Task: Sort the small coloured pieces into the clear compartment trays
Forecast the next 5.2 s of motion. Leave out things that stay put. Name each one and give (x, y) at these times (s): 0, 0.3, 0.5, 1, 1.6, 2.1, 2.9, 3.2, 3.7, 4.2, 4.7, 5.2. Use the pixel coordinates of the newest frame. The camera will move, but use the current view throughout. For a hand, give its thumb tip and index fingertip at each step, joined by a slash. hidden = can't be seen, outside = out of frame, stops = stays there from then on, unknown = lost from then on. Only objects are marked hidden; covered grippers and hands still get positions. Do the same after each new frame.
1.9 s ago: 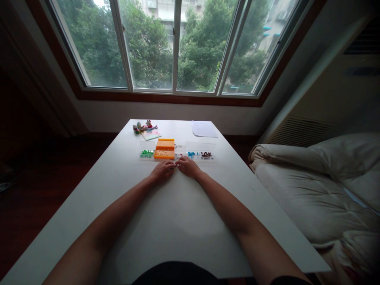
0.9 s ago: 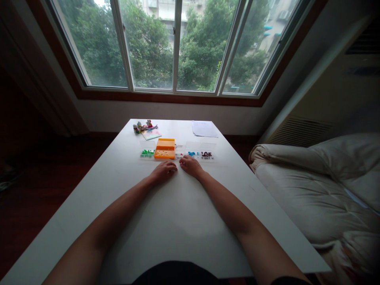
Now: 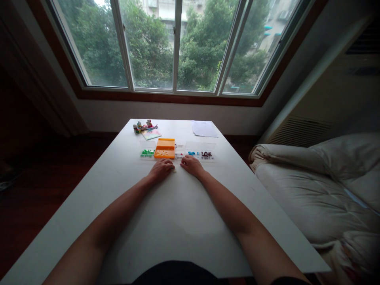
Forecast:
small yellow piece: (175, 172) (175, 172) (175, 172) (175, 172) (175, 172) (175, 172) (174, 172) (174, 171) (162, 146) hidden hidden hidden
left hand: (171, 169)/(175, 169) (171, 169)/(174, 167) (174, 171)/(176, 170) (172, 172)/(176, 173) (164, 164)/(167, 164) (165, 164)/(166, 165) (174, 173)/(176, 174) (174, 171)/(176, 173) (162, 147)/(162, 147) (162, 153)/(164, 154) (173, 167)/(174, 166) (172, 168)/(174, 168)
right hand: (182, 165)/(183, 165) (183, 163)/(184, 163) (186, 158)/(187, 159) (213, 149)/(212, 149) (191, 154)/(189, 155) (175, 174)/(176, 172) (184, 163)/(181, 163) stops

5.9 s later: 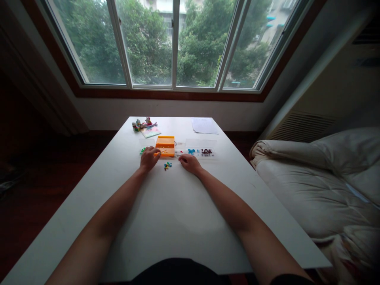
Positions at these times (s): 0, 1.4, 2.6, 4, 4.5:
left hand: (160, 154)/(160, 153) (164, 164)/(168, 167) (165, 168)/(167, 167) stops

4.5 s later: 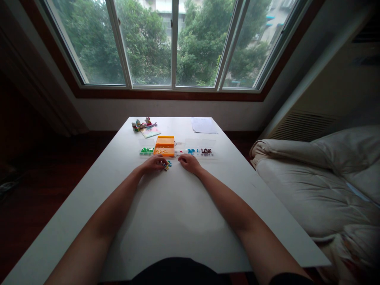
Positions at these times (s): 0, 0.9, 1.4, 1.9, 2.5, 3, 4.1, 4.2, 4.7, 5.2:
small green piece: (166, 165) (152, 149) hidden hidden hidden hidden hidden hidden hidden hidden
left hand: (165, 168)/(167, 166) (151, 151)/(152, 149) (150, 151)/(152, 147) (155, 154)/(159, 153) (159, 157)/(162, 157) (159, 157)/(162, 157) (163, 160)/(165, 160) (166, 162)/(168, 162) (171, 168)/(172, 168) (170, 167)/(171, 169)
right hand: (182, 161)/(179, 161) (182, 161)/(179, 162) (182, 161)/(179, 162) (172, 170)/(169, 167) (170, 171)/(167, 167) (169, 170)/(168, 170) (177, 161)/(173, 161) (180, 159)/(177, 159) stops

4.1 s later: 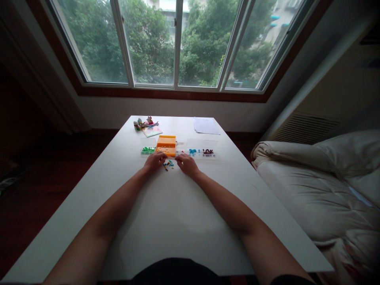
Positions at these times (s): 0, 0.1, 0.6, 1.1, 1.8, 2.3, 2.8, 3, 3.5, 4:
left hand: (165, 159)/(167, 159) (168, 161)/(170, 162) (172, 167)/(173, 168) (172, 167)/(173, 169) (172, 169)/(175, 170) (172, 167)/(174, 169) (162, 148)/(162, 148) (161, 150)/(163, 149) (164, 154)/(166, 154) (164, 154)/(166, 155)
right hand: (179, 161)/(175, 161) (182, 159)/(179, 159) (183, 159)/(180, 159) (183, 159)/(180, 159) (183, 160)/(179, 160) (183, 160)/(179, 160) (181, 162)/(178, 162) (176, 166)/(173, 164) (172, 167)/(171, 163) (173, 167)/(172, 165)

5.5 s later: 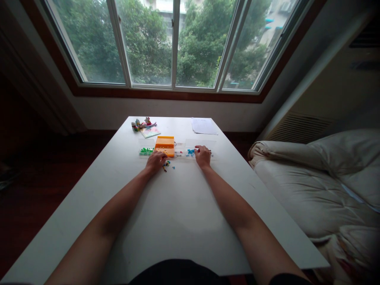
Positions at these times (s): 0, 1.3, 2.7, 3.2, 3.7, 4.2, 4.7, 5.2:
left hand: (165, 158)/(167, 159) (167, 166)/(168, 165) (168, 165)/(169, 165) (168, 164)/(169, 164) (154, 148)/(154, 148) (145, 147)/(147, 146) (148, 148)/(148, 144) (155, 152)/(158, 151)
right hand: (197, 149)/(196, 148) (178, 164)/(176, 164) (174, 167)/(171, 167) (173, 168)/(171, 169) (174, 165)/(172, 167) (175, 164)/(173, 165) (175, 161)/(173, 162) (170, 145)/(167, 145)

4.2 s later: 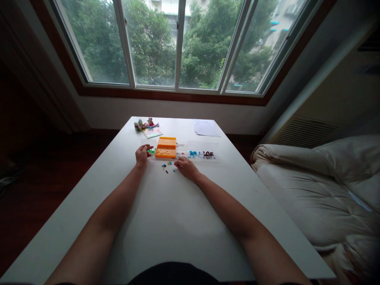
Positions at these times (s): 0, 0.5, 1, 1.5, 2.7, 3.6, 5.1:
left hand: (148, 147)/(149, 146) (150, 148)/(151, 145) (157, 153)/(160, 152) (163, 158)/(165, 158) (164, 159)/(165, 159) (161, 168)/(163, 167) (159, 150)/(159, 148)
right hand: (177, 165)/(175, 167) (177, 162)/(175, 163) (172, 146)/(169, 146) (172, 160)/(173, 162) (171, 166)/(171, 166) (208, 147)/(207, 148) (177, 163)/(175, 162)

